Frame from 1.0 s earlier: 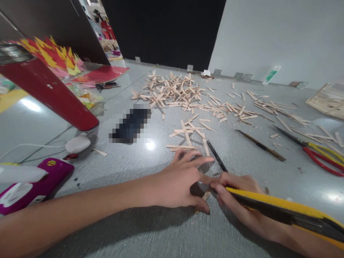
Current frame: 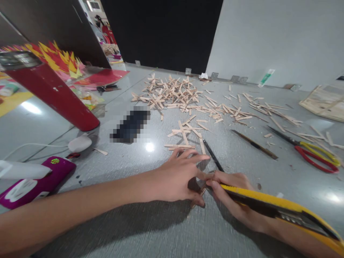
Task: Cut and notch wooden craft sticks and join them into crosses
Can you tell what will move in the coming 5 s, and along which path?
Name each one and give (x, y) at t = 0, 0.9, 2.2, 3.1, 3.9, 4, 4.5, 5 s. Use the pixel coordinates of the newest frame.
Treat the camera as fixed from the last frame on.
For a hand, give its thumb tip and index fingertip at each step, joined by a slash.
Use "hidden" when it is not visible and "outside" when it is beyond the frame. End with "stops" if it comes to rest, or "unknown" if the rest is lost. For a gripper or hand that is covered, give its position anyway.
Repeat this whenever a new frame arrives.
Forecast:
yellow utility knife: (274, 206) (271, 207) (271, 201) (285, 205) (273, 180) stops
notched wooden craft stick: (202, 192) (200, 193) (201, 192) (205, 186) (215, 157) (217, 159) (215, 157) (198, 160)
slim metal carving blade: (255, 144) (255, 144) (255, 144) (255, 144) (255, 144) (255, 144) (247, 142) (217, 173)
left hand: (209, 208)/(208, 188) (209, 207)/(209, 187) (208, 207)/(210, 187) (208, 209)/(214, 173) (222, 168)/(217, 172) (224, 169)/(220, 166) (229, 169)/(217, 160) (206, 169)/(204, 168)
right hand: (210, 181)/(215, 198) (209, 181)/(218, 199) (208, 182)/(216, 197) (218, 175)/(216, 185) unknown

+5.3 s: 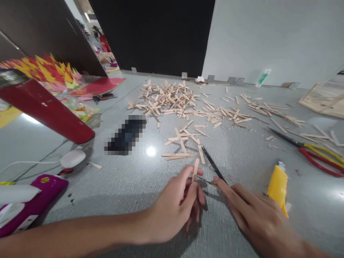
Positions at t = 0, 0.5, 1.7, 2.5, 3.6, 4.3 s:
notched wooden craft stick: (195, 172) (197, 173) (200, 173) (200, 172) (201, 176) (201, 174)
left hand: (204, 180)/(205, 179) (203, 183)/(206, 179) (198, 199)/(207, 174) (194, 201)/(206, 181) (191, 204)/(205, 177) (204, 192)/(209, 180)
right hand: (238, 202)/(216, 180) (243, 205)/(218, 185) (238, 197)/(215, 182) (226, 194)/(209, 181) (228, 196)/(208, 184) (230, 196)/(212, 182)

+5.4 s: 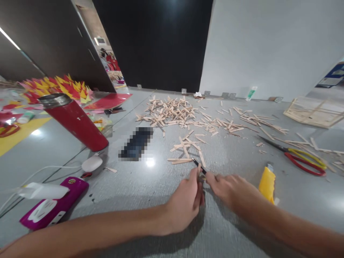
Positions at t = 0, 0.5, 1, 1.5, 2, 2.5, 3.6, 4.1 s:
notched wooden craft stick: (199, 173) (201, 174) (200, 173) (201, 174) (206, 173) (209, 170) (202, 170) (185, 141)
slim metal carving blade: (204, 178) (204, 181) (203, 181) (204, 181) (213, 181) (219, 181) (233, 167) (231, 166)
left hand: (201, 194)/(204, 176) (202, 199)/(205, 180) (201, 196)/(205, 180) (201, 197)/(207, 178) (208, 182)/(212, 165) (214, 183)/(216, 159) (201, 172)/(201, 182) (188, 149)/(188, 145)
right hand: (223, 186)/(210, 184) (223, 185)/(211, 185) (223, 186)/(210, 186) (226, 191)/(212, 188) (224, 196)/(208, 185) (231, 187)/(215, 178) (240, 172)/(238, 177) (240, 170)/(239, 173)

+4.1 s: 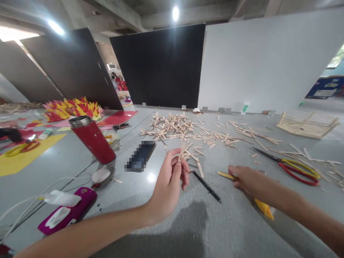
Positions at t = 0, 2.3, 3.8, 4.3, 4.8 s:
slim metal carving blade: (226, 176) (242, 173) stops
left hand: (184, 159)/(185, 155) (215, 216)/(212, 215) (210, 219)/(209, 223) (208, 217)/(210, 223) (207, 214)/(212, 222)
right hand: (236, 180)/(234, 183) (247, 150)/(246, 147) unknown

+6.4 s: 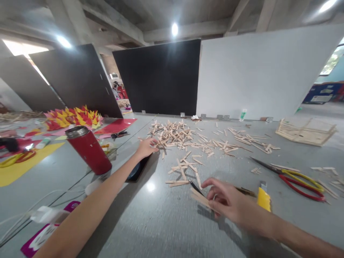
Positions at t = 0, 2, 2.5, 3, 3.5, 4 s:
notched wooden craft stick: (200, 199) hidden hidden hidden outside outside
plain wooden craft stick: (201, 195) hidden hidden hidden (195, 250) (195, 250)
wooden craft stick cross: (157, 144) (192, 150) (195, 152) (195, 152) (222, 184) (227, 182)
left hand: (160, 143)/(157, 140) (200, 165)/(207, 143) (204, 171)/(205, 137) (200, 173)/(205, 165) (218, 208)/(230, 154) (233, 218)/(227, 181)

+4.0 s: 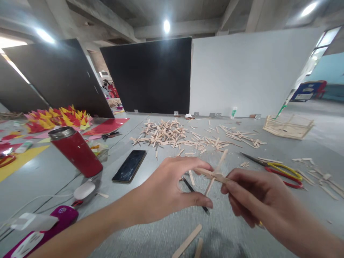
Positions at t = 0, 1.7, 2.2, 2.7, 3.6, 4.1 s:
wooden craft stick cross: (215, 175) (194, 147) (190, 148) (203, 161) (207, 178) (205, 177)
left hand: (220, 207)/(215, 174) (198, 161)/(200, 159) (199, 163)/(201, 154) (209, 170)/(201, 182) (213, 188)/(224, 178) (213, 182)/(216, 182)

